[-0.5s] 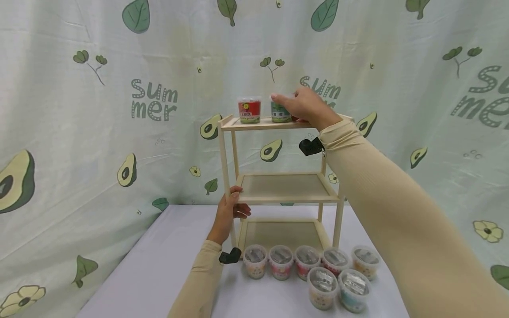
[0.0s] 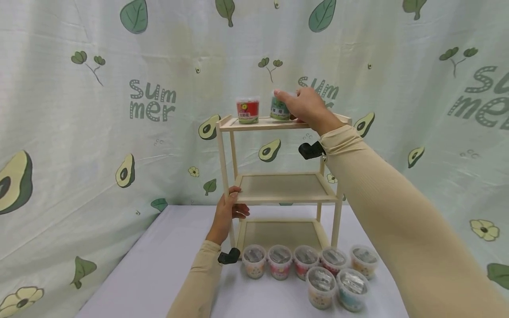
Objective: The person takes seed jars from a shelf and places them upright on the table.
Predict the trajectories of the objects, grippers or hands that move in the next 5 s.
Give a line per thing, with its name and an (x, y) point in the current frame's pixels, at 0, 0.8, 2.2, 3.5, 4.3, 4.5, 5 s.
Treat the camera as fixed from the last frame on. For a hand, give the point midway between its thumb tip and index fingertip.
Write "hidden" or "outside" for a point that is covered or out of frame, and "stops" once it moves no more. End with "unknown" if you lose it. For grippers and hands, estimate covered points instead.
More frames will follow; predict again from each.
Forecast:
teal-labeled seed jar: (281, 106) (285, 101) (284, 104) (293, 103) (294, 125) (294, 131) (291, 154)
right hand: (284, 97) (291, 89) (290, 92) (300, 88) (304, 110) (303, 116) (298, 138)

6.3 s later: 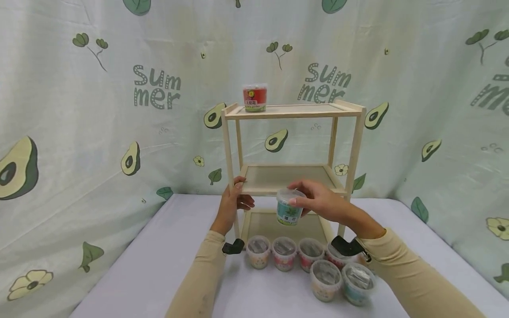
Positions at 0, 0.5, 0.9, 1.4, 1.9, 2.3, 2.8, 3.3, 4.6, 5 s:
teal-labeled seed jar: (289, 208) (288, 252) (290, 269) (293, 275) (292, 276) stops
right hand: (292, 198) (287, 244) (285, 261) (289, 273) (289, 278) (288, 281) (290, 279) (291, 272) (305, 234) (306, 226)

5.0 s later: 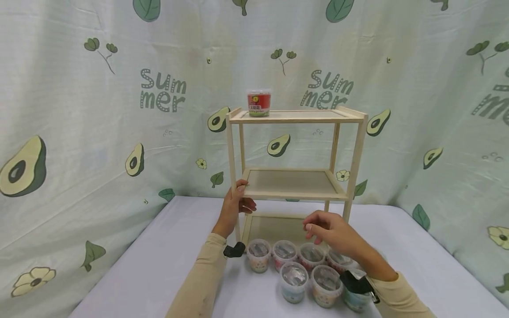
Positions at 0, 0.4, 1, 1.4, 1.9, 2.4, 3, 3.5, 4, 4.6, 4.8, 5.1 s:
right hand: (308, 229) (308, 219) (307, 196) (306, 187) (302, 160) (293, 133) (288, 94) (280, 81) (270, 83) (255, 92) stops

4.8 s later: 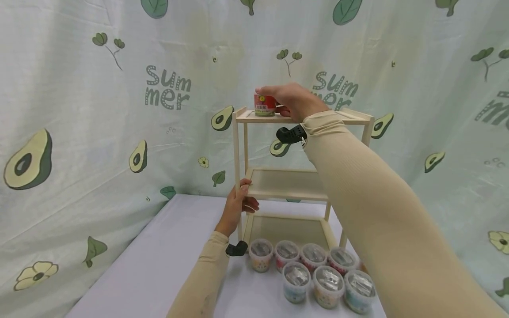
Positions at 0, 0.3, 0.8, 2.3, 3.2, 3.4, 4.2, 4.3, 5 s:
red-labeled seed jar: (265, 103) (265, 104) (271, 96) (291, 107) (282, 195) (280, 208) (271, 241) (270, 246) (261, 270)
right hand: (262, 92) (264, 94) (272, 85) (299, 91) (289, 183) (285, 196) (276, 228) (274, 233) (260, 262)

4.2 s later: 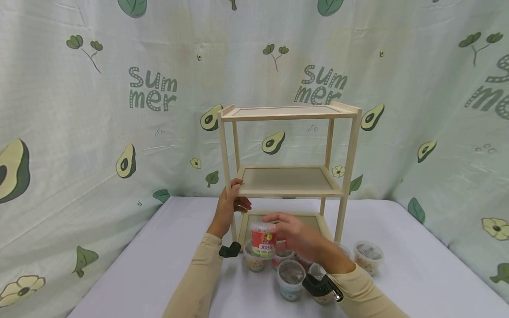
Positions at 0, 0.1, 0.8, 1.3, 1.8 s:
red-labeled seed jar: (263, 241) (262, 246) (254, 271) (252, 277) hidden
right hand: (267, 228) (265, 233) (252, 264) (251, 275) unknown

